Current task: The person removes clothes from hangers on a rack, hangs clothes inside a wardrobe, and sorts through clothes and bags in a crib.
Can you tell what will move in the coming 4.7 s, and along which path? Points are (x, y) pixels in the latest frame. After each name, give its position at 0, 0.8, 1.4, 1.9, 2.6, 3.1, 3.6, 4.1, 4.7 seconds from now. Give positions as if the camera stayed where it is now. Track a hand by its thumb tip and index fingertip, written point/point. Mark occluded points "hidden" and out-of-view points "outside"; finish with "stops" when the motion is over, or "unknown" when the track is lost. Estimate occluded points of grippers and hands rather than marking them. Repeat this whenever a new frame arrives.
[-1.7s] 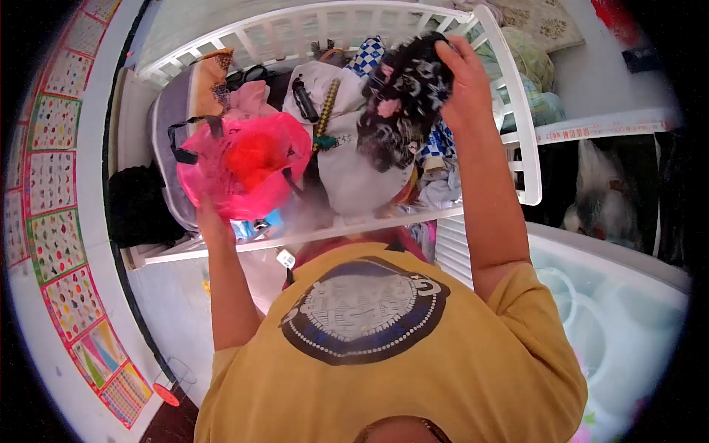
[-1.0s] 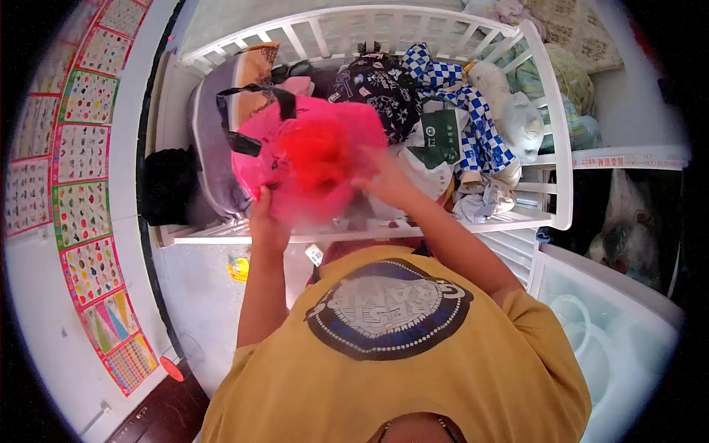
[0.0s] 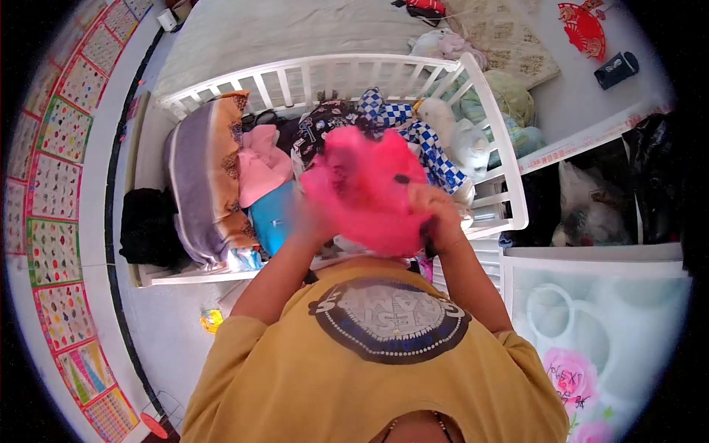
pink plastic bag with black handles: (363, 190) (341, 183) (339, 179) (243, 189) (255, 166) stops
white and green tote bag: hidden hidden hidden (372, 195) (429, 160) (408, 198) (391, 212) (347, 219) (258, 207)
left hand: (336, 181)/(346, 172) (328, 211)/(330, 191) (292, 203)/(296, 186) (233, 212)/(225, 202) (322, 173)/(303, 142) (349, 169)/(321, 153) (329, 230)/(314, 203) (311, 253)/(307, 218) (206, 198)/(209, 185)
right hand: (417, 209)/(421, 213) (390, 206)/(387, 192) (401, 184)/(395, 175) (400, 200)/(412, 194) (488, 177)/(488, 157) (465, 186)/(457, 179) (459, 186)/(447, 180) (394, 226)/(385, 222) (357, 205)/(350, 199)

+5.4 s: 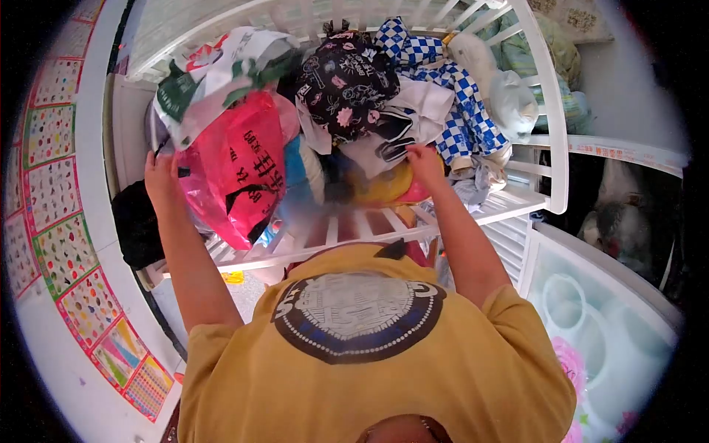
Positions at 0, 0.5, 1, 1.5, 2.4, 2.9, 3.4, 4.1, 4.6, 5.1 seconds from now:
white and green tote bag: (222, 80) (244, 72) stops
white garment with black trim: (382, 144) (382, 145) (375, 146) (421, 150) (503, 376) (521, 387) (437, 188) (413, 198) (407, 202) (442, 209)
left hand: (162, 155)/(155, 148) (248, 183)/(252, 166) (335, 201)/(343, 189) (337, 205)/(334, 183) outside outside/(552, 431) (428, 254)/(441, 220) (204, 197)/(191, 186) (251, 80)/(243, 63) (256, 85)/(250, 82)
right hand: (406, 154)/(406, 147) (426, 110)/(416, 122) (394, 129)/(405, 114) (488, 145)/(474, 124) outside unknown

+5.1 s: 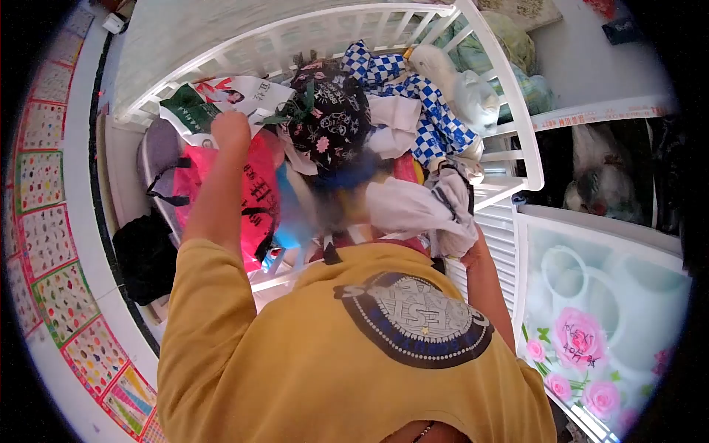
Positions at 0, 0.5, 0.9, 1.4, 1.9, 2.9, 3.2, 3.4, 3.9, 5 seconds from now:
white and green tote bag: (230, 105) (291, 89) (373, 171) (376, 228) (360, 166) (319, 198) (316, 187) (334, 183) (423, 202) hidden
white garment with black trim: (427, 208) (508, 164) (514, 135) (440, 136) (393, 157) hidden hidden hidden hidden hidden
light grey garment: (451, 183) (451, 183) (451, 183) (451, 183) (451, 183) (442, 184) (446, 168) (492, 128) (487, 112) (557, 246)
left hand: (242, 118)/(236, 116) (257, 142)/(247, 118) (355, 194)/(341, 178) (372, 177)/(357, 168) (365, 196)/(360, 189) (255, 205)/(257, 207) (258, 204)/(256, 201) (271, 185)/(262, 172) (471, 156)/(459, 129) (467, 258)/(505, 203)
right hand: (444, 217)/(446, 197) (506, 166)/(510, 148) (513, 140)/(520, 122) (459, 176)/(459, 152) (395, 219)/(399, 204) (452, 179)/(456, 178) (470, 151)/(466, 148) (554, 132)/(544, 110) (534, 195)/(507, 145) (642, 331)/(666, 241)

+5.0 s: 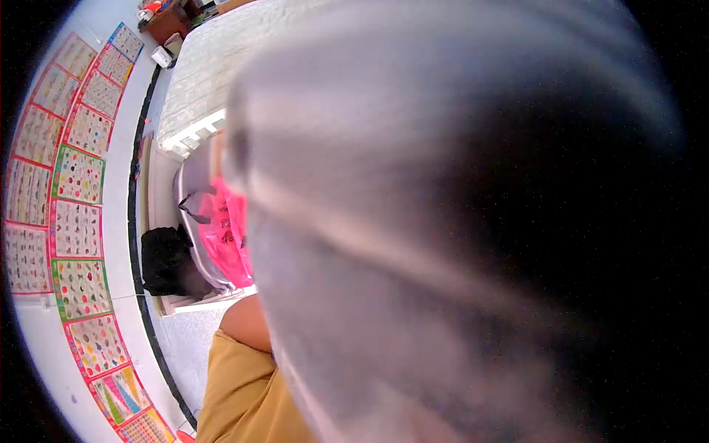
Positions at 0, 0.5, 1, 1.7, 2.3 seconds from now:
white and green tote bag: hidden hidden hidden (282, 194) (360, 208)
light grey garment: (421, 210) (358, 220) (354, 207) (350, 196) hidden
left hand: (313, 207)/(360, 178) (312, 188)/(333, 175) (264, 240)/(301, 201) (296, 206)/(278, 193) (330, 227)/(325, 215)
right hand: (574, 291)/(538, 147) (348, 248)/(360, 186) (438, 270)/(436, 189) (385, 206)/(381, 190) (343, 225)/(350, 209)

